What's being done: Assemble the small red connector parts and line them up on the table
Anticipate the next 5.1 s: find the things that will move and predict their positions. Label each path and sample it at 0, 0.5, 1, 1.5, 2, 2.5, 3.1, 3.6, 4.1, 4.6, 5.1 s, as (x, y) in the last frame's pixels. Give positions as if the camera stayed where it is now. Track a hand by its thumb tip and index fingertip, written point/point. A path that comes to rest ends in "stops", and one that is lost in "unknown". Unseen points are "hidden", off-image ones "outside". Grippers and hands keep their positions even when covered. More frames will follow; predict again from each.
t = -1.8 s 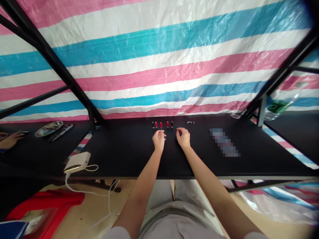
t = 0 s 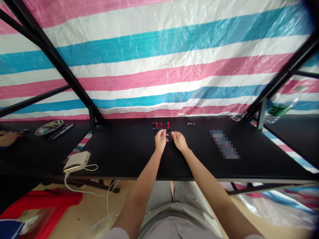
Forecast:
black connector sleeve: (168, 133) (167, 133) (166, 133) (161, 131) (167, 134) (168, 134) (176, 119) stops
translucent grey connector insert: hidden hidden (170, 134) (167, 132) (169, 134) hidden hidden hidden hidden hidden (178, 119)
left hand: (166, 131)/(167, 131) (164, 131)/(166, 130) (162, 131)/(163, 130) (158, 130)/(159, 134) (165, 131)/(167, 134) (167, 132)/(167, 133) stops
right hand: (173, 133)/(171, 138) (171, 134)/(171, 136) (171, 135)/(171, 133) (172, 134)/(170, 133) (169, 137)/(169, 137) (168, 138)/(167, 137) (176, 120)/(177, 120) (175, 120)/(177, 120) (178, 122)/(178, 120) stops

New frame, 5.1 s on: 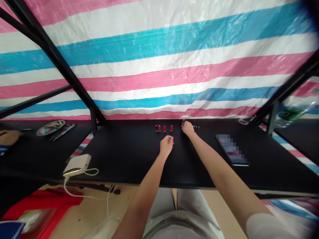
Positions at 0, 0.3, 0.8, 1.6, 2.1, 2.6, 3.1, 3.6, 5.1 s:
red connector sleeve: (171, 128) (171, 128) (172, 131) (174, 136) (173, 137) (172, 136) (170, 135) (170, 134) (181, 124)
translucent grey connector insert: hidden hidden hidden hidden hidden hidden (175, 136) (179, 134) (184, 123)
left hand: (172, 139)/(174, 139) (173, 140)/(175, 139) (176, 134)/(173, 123) (172, 137)/(174, 135) (171, 136)/(172, 134) (169, 134)/(170, 139) (171, 134)/(171, 135) (173, 136)/(171, 136) (181, 125)/(179, 125)
right hand: (182, 126)/(183, 125) (183, 131)/(184, 130) (181, 135)/(181, 135) (178, 136)/(177, 137) (178, 137)/(176, 139) (178, 137)/(177, 141) (177, 139)/(176, 137) (182, 137)/(182, 137) (184, 125)/(184, 125)

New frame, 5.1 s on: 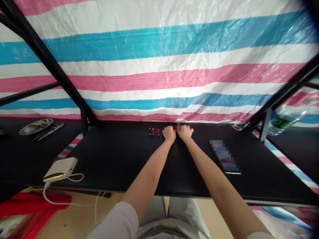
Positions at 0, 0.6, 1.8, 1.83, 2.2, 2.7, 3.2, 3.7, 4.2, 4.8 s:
red connector sleeve: (158, 132) hidden (163, 139) (163, 139) (164, 139) (168, 136) (174, 130) stops
translucent grey connector insert: hidden hidden (167, 143) (168, 142) (169, 142) (178, 136) (178, 131) stops
left hand: (175, 130)/(173, 130) (164, 136)/(161, 127) (166, 142)/(166, 142) (166, 142)/(165, 142) (167, 143)/(165, 142) (170, 139)/(169, 138) (175, 133)/(174, 133) (175, 133)/(173, 133) (171, 141)/(170, 139) (156, 138)/(151, 127)
right hand: (178, 130)/(178, 130) (177, 134)/(176, 134) (168, 145)/(168, 142) (168, 145)/(168, 141) (168, 145)/(167, 143) (179, 137)/(179, 137) (178, 134)/(179, 134) (178, 134)/(179, 133) (176, 138)/(178, 139) (171, 141)/(170, 142)

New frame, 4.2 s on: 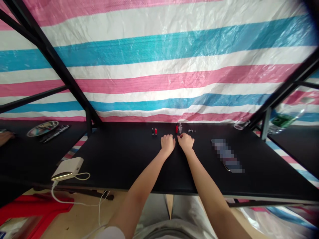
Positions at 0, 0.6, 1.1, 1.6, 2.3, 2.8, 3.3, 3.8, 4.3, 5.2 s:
red connector sleeve: (156, 131) (160, 134) (163, 136) (170, 138) (168, 136) (169, 137) (176, 133) stops
black connector sleeve: (153, 131) (153, 131) (153, 131) (153, 131) (153, 131) (153, 131) (153, 131) (153, 131) (153, 131) (160, 135)
left hand: (174, 139)/(173, 137) (159, 136)/(155, 126) (161, 135)/(162, 134) (169, 136)/(169, 136) (170, 137)/(169, 137) (172, 140)/(171, 139) (177, 135)/(178, 135) (178, 135)/(177, 134) (164, 140)/(163, 138) (163, 137)/(161, 137)
right hand: (179, 136)/(180, 137) (174, 139)/(173, 140) (174, 138)/(173, 139) (174, 138)/(172, 143) (172, 139)/(171, 140) (180, 139)/(180, 139) (182, 136)/(182, 136) (182, 135)/(182, 135) (181, 138)/(183, 140) (169, 141)/(169, 141)

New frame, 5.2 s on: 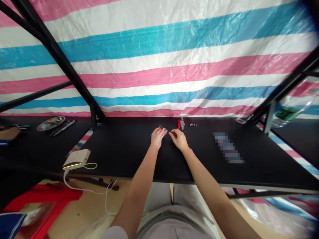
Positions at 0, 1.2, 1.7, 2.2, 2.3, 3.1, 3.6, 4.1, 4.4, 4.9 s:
black connector sleeve: (162, 127) (165, 130) (165, 130) (173, 131) (176, 131) (180, 130) (172, 133) stops
translucent grey connector insert: hidden (169, 130) (169, 131) (183, 131) (183, 131) (184, 131) (181, 132) (175, 132) stops
left hand: (165, 129)/(162, 129) (164, 128)/(163, 129) (166, 130)/(164, 129) (174, 134)/(173, 132) (177, 133)/(176, 132) (180, 132)/(182, 127) (170, 132)/(171, 130) stops
right hand: (170, 133)/(171, 133) (171, 133)/(171, 132) (171, 133)/(171, 132) (184, 131)/(184, 132) (184, 131)/(184, 132) (184, 132)/(185, 131) (181, 133)/(181, 133) (176, 135)/(176, 135) stops

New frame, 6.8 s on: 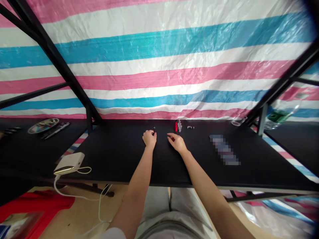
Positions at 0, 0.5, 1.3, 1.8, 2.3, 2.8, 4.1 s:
red connector sleeve: (176, 129) (176, 129) (176, 129) (176, 128) (170, 135) (169, 133) (163, 128)
translucent grey connector insert: (180, 129) (180, 129) (180, 129) (180, 129) (180, 129) (179, 129) (169, 132)
left hand: (155, 133)/(154, 133) (156, 132)/(154, 132) (175, 139)/(177, 129) (176, 132)/(177, 129) (168, 135)/(168, 134) (166, 134)/(166, 133) (163, 132)/(160, 127)
right hand: (169, 138)/(167, 134) (170, 137)/(168, 134) (181, 135)/(179, 132) (180, 135)/(179, 131) (179, 135)/(178, 131) (177, 135)/(176, 132) (173, 135)/(171, 130)

